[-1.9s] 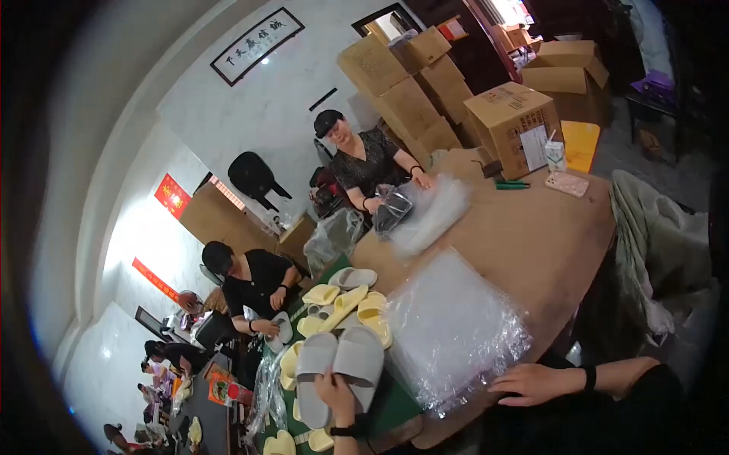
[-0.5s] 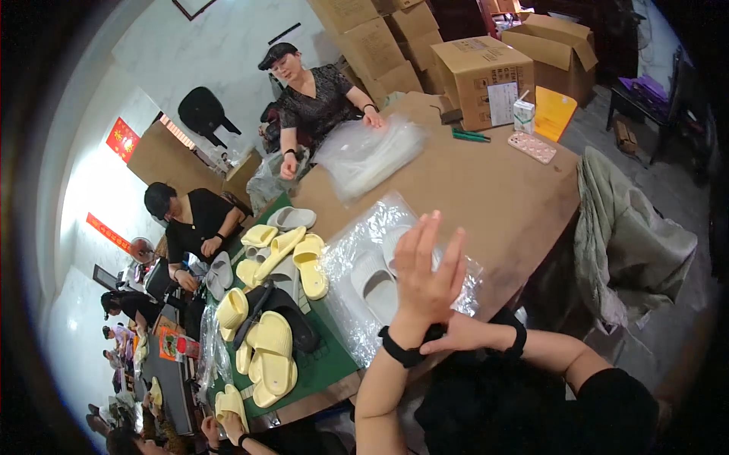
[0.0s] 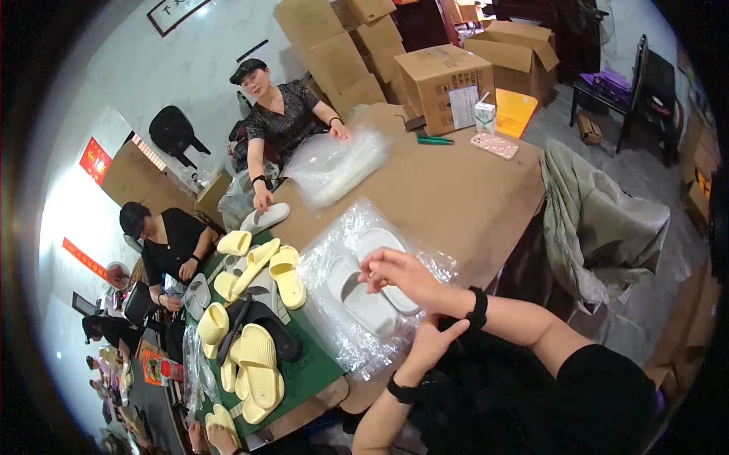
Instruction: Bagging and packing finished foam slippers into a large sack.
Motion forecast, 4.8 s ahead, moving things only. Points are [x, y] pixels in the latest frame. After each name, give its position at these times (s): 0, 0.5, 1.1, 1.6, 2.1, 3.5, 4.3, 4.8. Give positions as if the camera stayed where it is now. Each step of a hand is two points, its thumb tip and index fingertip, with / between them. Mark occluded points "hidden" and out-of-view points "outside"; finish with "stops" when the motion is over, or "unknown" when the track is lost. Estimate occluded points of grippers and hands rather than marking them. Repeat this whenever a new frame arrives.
pair of gray foam slippers: [371, 287] [370, 278] [385, 304] [467, 353] [477, 359] [425, 286] [393, 283] [392, 279]
clear plastic bag: hidden hidden [369, 277] [373, 281] [375, 287] [414, 278] [384, 285] [385, 282]
left hand: [465, 323]/[451, 300] [406, 339]/[391, 329] [404, 343]/[394, 328] [376, 331]/[373, 327] [389, 335]/[386, 328] [432, 353]/[445, 329] [409, 355]/[390, 344] [407, 352]/[402, 348]
right hand: [373, 263]/[362, 267] [370, 310]/[369, 292] [400, 319]/[395, 304] [480, 363]/[479, 354] [488, 365]/[491, 354] [413, 315]/[414, 307] [424, 338]/[407, 297] [425, 324]/[414, 290]

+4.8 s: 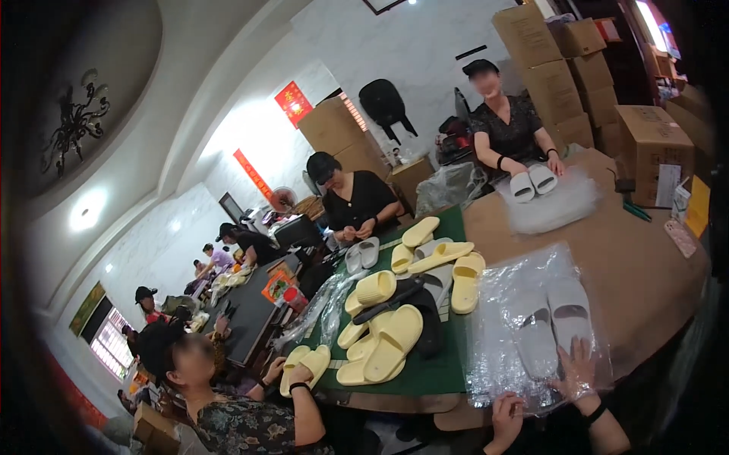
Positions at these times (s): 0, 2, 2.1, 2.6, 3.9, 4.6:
pair of gray foam slippers: [554, 330] [629, 275] [630, 275] stops
pair of yellow foam slippers: [304, 367] [304, 367] [304, 367] [444, 320] [557, 329] [564, 334]
clear plastic bag: [550, 330] [632, 282] [633, 283] [635, 292] stops
left hand: [520, 402]/[520, 396] [473, 379]/[469, 364] [469, 373]/[465, 357] [441, 330]/[442, 310] [542, 325]/[538, 323] [526, 387]/[521, 370]
right hand: [551, 386]/[563, 349] [651, 316]/[646, 313] [651, 315]/[646, 311] [641, 352]/[637, 328] [527, 406]/[530, 382] [541, 407]/[542, 388]

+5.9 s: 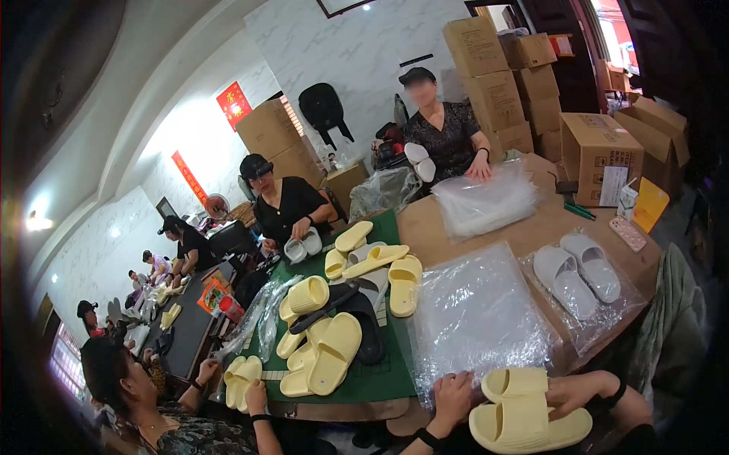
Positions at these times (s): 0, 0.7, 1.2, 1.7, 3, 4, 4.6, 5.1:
pair of yellow foam slippers: [524, 412] [518, 379] [506, 328] [494, 332] [480, 320] [480, 320] [480, 320] [488, 326]
clear plastic bag: [478, 321] [486, 315] [504, 316] [488, 320] [477, 327] [476, 323] [479, 323] [488, 329]
left hand: [472, 389]/[473, 373] [462, 373]/[461, 364] [490, 380]/[494, 370] [475, 387]/[453, 369] [472, 377]/[447, 371] [472, 381]/[459, 370] [470, 381]/[459, 367] [484, 383]/[470, 365]
right hand: [544, 420]/[523, 409] [515, 403]/[526, 390] [494, 349]/[500, 338] [497, 381]/[501, 349] [515, 371]/[517, 361] [502, 370]/[505, 361] [495, 396]/[493, 378] [501, 388]/[503, 351]

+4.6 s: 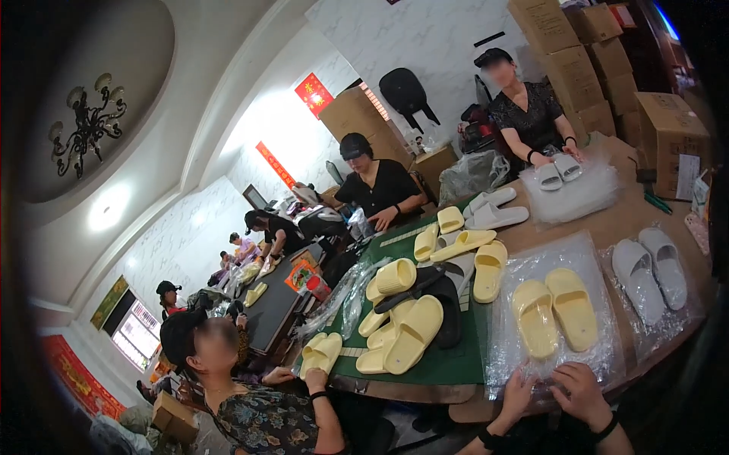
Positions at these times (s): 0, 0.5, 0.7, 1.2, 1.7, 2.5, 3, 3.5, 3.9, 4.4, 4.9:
pair of yellow foam slippers: [554, 314] [560, 320] [555, 328] [612, 242] [633, 244] stops
pair of yellow foam slippers: [411, 334] [411, 334] [411, 334] [411, 334] [411, 334] [420, 317] [454, 306] [423, 290] [475, 277] [538, 308] [542, 315]
clear plastic bag: [551, 315] [557, 323] [558, 331] [616, 259] [638, 262] stops
left hand: [535, 375]/[528, 359] [546, 379]/[537, 359] [544, 386]/[538, 364] [537, 376]/[530, 359] [528, 373]/[522, 355] [421, 325]/[401, 312] [451, 301]/[438, 290] [437, 289]/[419, 274] [504, 295]/[477, 265] [563, 304]/[530, 276] [557, 366]/[564, 344]
right hand: [552, 394]/[555, 374] [559, 387]/[569, 348] [567, 363]/[561, 337] [633, 263]/[628, 244] [657, 275]/[655, 260] [541, 387]/[550, 356] [540, 389]/[551, 357] [533, 389]/[545, 357] [533, 390]/[546, 357] [535, 392]/[546, 362] [532, 390]/[540, 358]

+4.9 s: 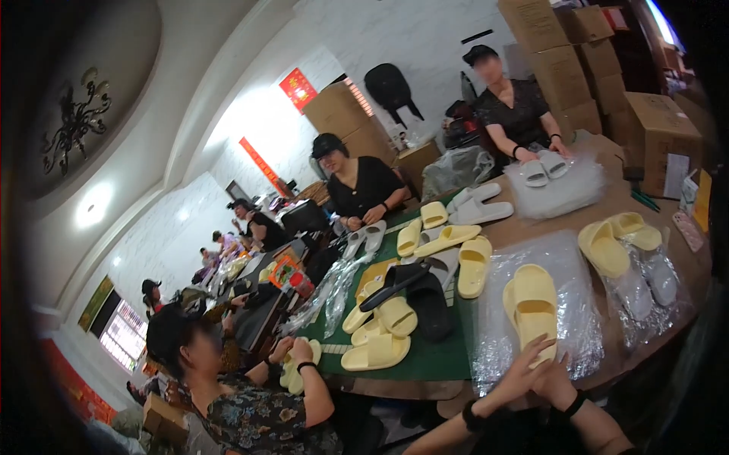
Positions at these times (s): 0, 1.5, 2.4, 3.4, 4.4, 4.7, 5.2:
pair of yellow foam slippers: [531, 312] [543, 312] [548, 319] [572, 381] [549, 326] [542, 332] [553, 319]
clear plastic bag: [564, 301] [564, 301] [564, 301] [552, 308] [560, 314] [562, 320] [578, 315]
left hand: [546, 362]/[552, 340] [523, 352]/[524, 354] [522, 384]/[519, 368] [507, 357]/[506, 351] [511, 381]/[491, 359] [503, 377]/[509, 371] [509, 385]/[516, 376]
right hand: [520, 385]/[528, 354] [557, 358]/[565, 337] [533, 326]/[538, 322] [565, 395]/[569, 395] [518, 339]/[517, 325] [514, 388]/[514, 362] [523, 372]/[524, 346]

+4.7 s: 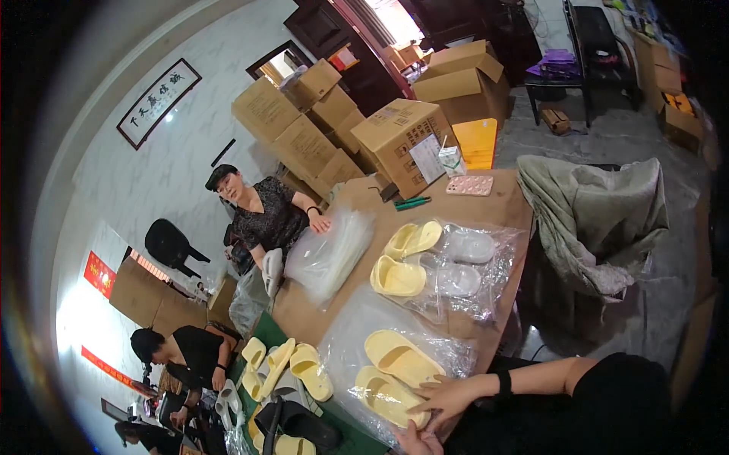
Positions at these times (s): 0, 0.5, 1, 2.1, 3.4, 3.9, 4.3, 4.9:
pair of yellow foam slippers: [404, 259] [404, 259] [404, 259] [404, 259] [413, 306] [471, 266] [626, 239] [618, 265]
pair of yellow foam slippers: [399, 378] [389, 369] [405, 368] [393, 239] [416, 259] [464, 205] [600, 163] [611, 228]
clear plastic bag: [421, 265] [421, 265] [421, 265] [421, 265] [430, 306] [486, 254] [635, 227] [628, 263]
clear plastic bag: [394, 366] [392, 361] [402, 356] [418, 250] [436, 263] [466, 209] [611, 168] [625, 225]
large gray-green woven sack: [595, 222] [595, 222] [595, 222] [595, 222] [595, 222] [595, 222] [565, 159] [576, 222]
left hand: [415, 421]/[417, 412] [423, 423]/[423, 412] [431, 426]/[430, 411] [450, 388]/[428, 377] [521, 375]/[514, 360] [577, 333]/[581, 307] [598, 302]/[600, 273] [561, 338]/[570, 329]
right hand: [431, 420]/[410, 406] [421, 408]/[399, 395] [428, 388]/[395, 391] [450, 299]/[407, 271] [475, 314]/[451, 294] [507, 209]/[510, 190] [666, 150]/[668, 147] [658, 211]/[658, 204]

